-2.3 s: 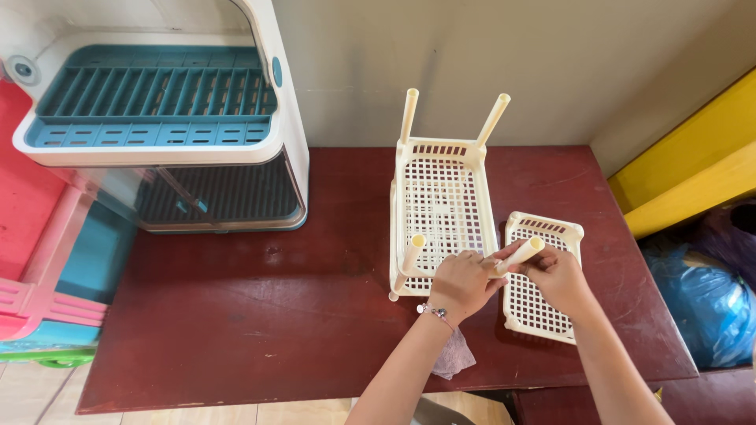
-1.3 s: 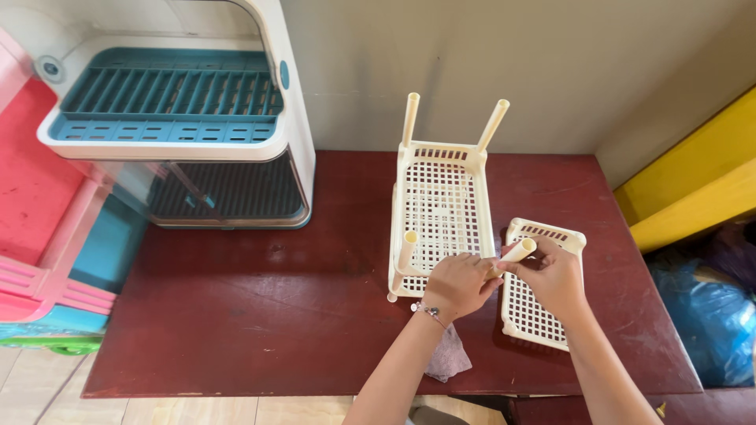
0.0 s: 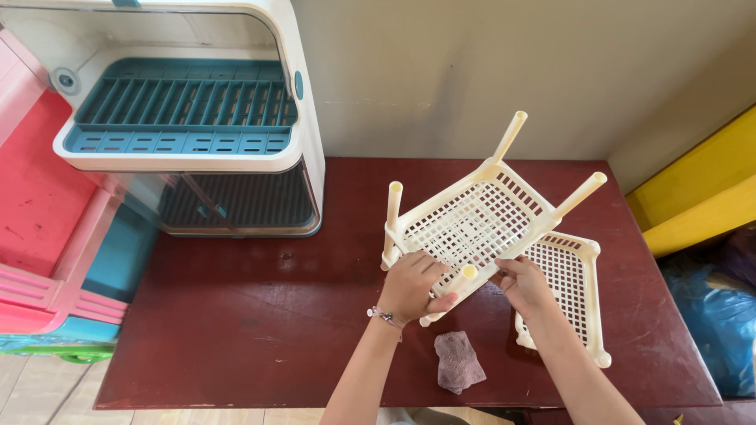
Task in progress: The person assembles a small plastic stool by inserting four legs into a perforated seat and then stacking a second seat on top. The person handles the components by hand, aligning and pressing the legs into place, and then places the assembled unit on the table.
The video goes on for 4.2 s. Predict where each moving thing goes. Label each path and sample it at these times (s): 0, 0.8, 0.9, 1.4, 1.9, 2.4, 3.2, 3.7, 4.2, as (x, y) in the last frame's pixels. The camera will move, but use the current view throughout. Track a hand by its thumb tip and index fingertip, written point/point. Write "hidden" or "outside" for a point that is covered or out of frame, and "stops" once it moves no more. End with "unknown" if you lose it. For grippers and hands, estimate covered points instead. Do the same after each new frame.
cream plastic tiered rack with four posts: (468, 230) (464, 234) (463, 234) (472, 243) (469, 239) (475, 248) (464, 254) (459, 258) (454, 267)
cream perforated plastic tray: (560, 295) (560, 295) (560, 295) (571, 297) (600, 269) (634, 229) (623, 166) (518, 190) (490, 205)
left hand: (460, 298)/(443, 274) (445, 243)/(431, 267) (440, 241)/(429, 271) (445, 248)/(430, 275) (424, 272)/(392, 232) (414, 270)/(396, 231) (417, 250)/(424, 245) (422, 256)/(423, 253) (391, 248)/(430, 248)
right hand: (501, 259)/(498, 249) (522, 292)/(529, 276) (515, 300)/(526, 280) (521, 306)/(534, 279) (572, 285)/(589, 262) (631, 255)/(630, 231) (654, 233)/(646, 222) (573, 250)/(559, 243) (549, 263)/(531, 251)

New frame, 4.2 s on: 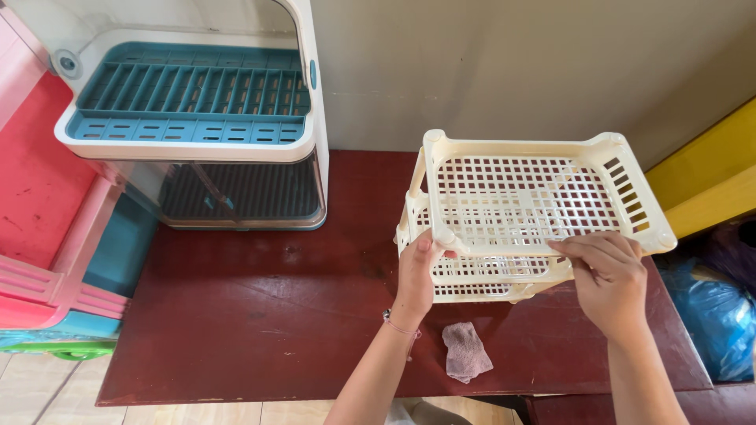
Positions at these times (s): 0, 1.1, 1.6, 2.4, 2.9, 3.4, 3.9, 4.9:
cream plastic tiered rack with four posts: (482, 260) (483, 261) (491, 258) (471, 245) (452, 235) (456, 238) (490, 250) (487, 263)
cream perforated plastic tray: (534, 198) (537, 190) (547, 189) (539, 194) (534, 190) (539, 191) (542, 201) (515, 195)
left hand: (421, 242)/(454, 242) (445, 231)/(451, 255) (467, 251)/(487, 259) (423, 158)/(441, 162) (446, 154)/(441, 178) (439, 155)/(443, 166) (488, 237)/(441, 191) (425, 199)/(408, 171)
right hand: (573, 256)/(557, 244) (573, 254)/(554, 240) (593, 243)/(580, 236) (587, 260)/(565, 230) (462, 266)/(465, 223) (467, 270)/(476, 225) (649, 218)/(654, 206) (653, 228)/(598, 221)

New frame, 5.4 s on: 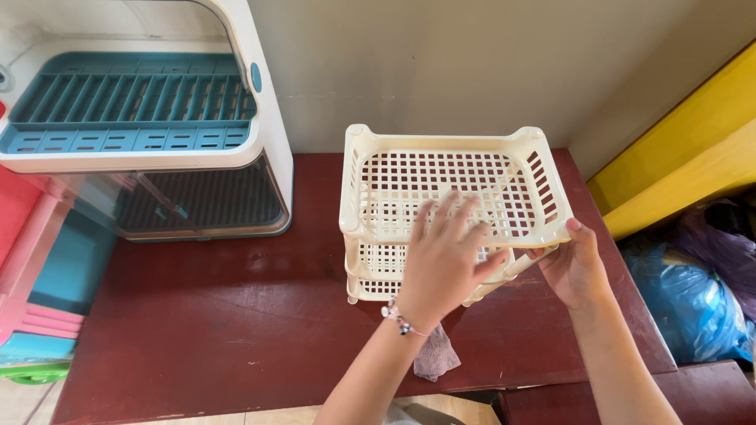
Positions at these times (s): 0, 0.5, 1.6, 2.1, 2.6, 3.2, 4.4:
cream plastic tiered rack with four posts: (423, 253) (424, 251) (412, 250) (406, 255) (405, 257) (400, 254) (428, 254)
cream perforated plastic tray: (450, 189) (451, 189) (446, 190) (437, 194) (437, 196) (436, 195) (458, 188)
left hand: (502, 249)/(480, 228) (512, 246)/(487, 242) (498, 252)/(480, 249) (465, 256)/(458, 256) (466, 263)/(456, 258) (468, 261)/(455, 256) (503, 248)/(496, 224)
right hand: (573, 217)/(539, 213) (577, 215)/(547, 208) (585, 230)/(536, 219) (527, 187)/(530, 168) (566, 158)/(514, 164) (540, 157)/(507, 170) (579, 210)/(553, 195)

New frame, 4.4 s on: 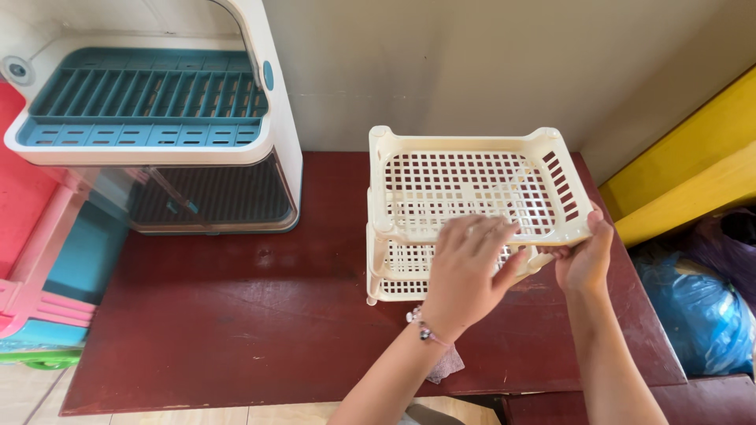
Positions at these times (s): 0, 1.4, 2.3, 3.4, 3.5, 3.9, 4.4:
cream plastic tiered rack with four posts: (439, 255) (439, 244) (438, 234) (435, 230) (430, 231) (431, 224) (419, 211)
cream perforated plastic tray: (471, 189) (487, 186) (497, 190) (491, 175) (477, 170) (466, 165) (468, 174)
left hand: (519, 251)/(512, 227) (424, 230)/(433, 241) (440, 242)/(410, 215) (402, 207)/(394, 200) (387, 185)/(380, 180) (413, 200)/(421, 229) (440, 230)/(455, 223)
right hand: (596, 215)/(569, 199) (439, 262)/(441, 230) (461, 248)/(432, 241) (478, 241)/(452, 267) (488, 246)/(459, 267) (542, 227)/(502, 258) (462, 281)/(464, 266)

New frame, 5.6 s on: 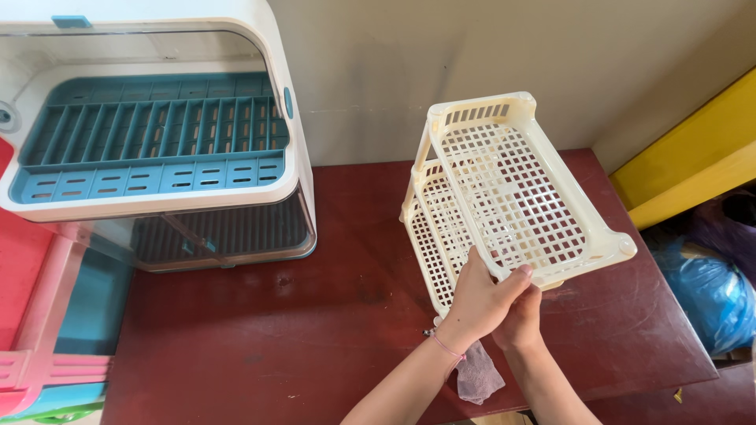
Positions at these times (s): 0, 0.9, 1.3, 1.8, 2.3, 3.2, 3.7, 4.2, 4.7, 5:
cream plastic tiered rack with four posts: (463, 234) (468, 255) (491, 250) (501, 256) (493, 246) (489, 242) (492, 242) (492, 243) (489, 258) (481, 243)
cream perforated plastic tray: (516, 192) (502, 196) (530, 188) (541, 198) (545, 200) (546, 199) (547, 199) (544, 201) (530, 190) (510, 179)
left hand: (527, 267)/(512, 246) (528, 243)/(522, 231) (539, 283)/(530, 293) (433, 239)/(440, 237) (485, 262)/(448, 241) (514, 256)/(507, 244) (520, 262)/(496, 248) (492, 249)/(484, 239) (421, 199)/(428, 207) (453, 218)/(454, 221)
right hand: (537, 279)/(508, 240) (635, 233)/(586, 221) (686, 209)/(640, 189) (504, 290)/(477, 263) (514, 262)/(477, 261) (522, 272)/(488, 235) (523, 271)/(487, 235) (515, 268)/(479, 257) (585, 272)/(523, 289) (620, 231)/(559, 261)

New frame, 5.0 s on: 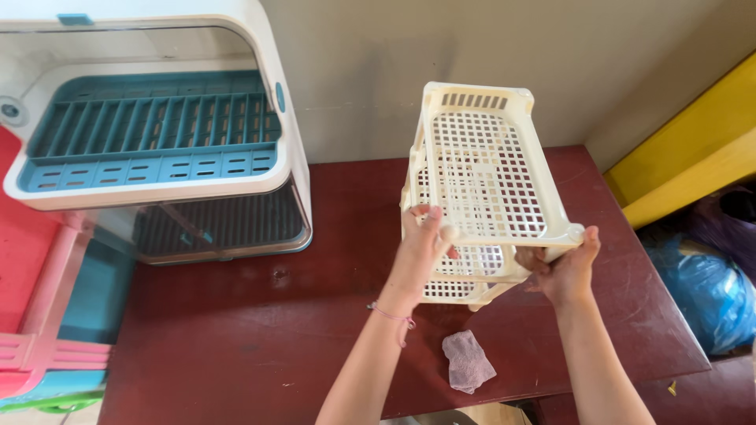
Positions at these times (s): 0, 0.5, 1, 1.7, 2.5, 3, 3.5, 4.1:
cream plastic tiered rack with four posts: (463, 234) (457, 227) (458, 221) (456, 212) (461, 228) (467, 227) (478, 241) (477, 243)
cream perforated plastic tray: (490, 171) (490, 175) (491, 176) (498, 172) (484, 173) (487, 169) (497, 172) (509, 177)
left hand: (433, 208)/(437, 212) (465, 229)/(461, 223) (476, 234)/(460, 232) (490, 243)/(487, 232) (503, 232)/(496, 226) (504, 257)/(481, 238) (466, 203)/(416, 179) (478, 205)/(458, 189)
right hand: (598, 221)/(540, 252) (557, 281)/(562, 271) (486, 256)/(452, 238) (491, 253)/(464, 231) (570, 210)/(559, 192) (565, 220)/(565, 204) (596, 199)/(586, 187) (597, 220)/(622, 200)

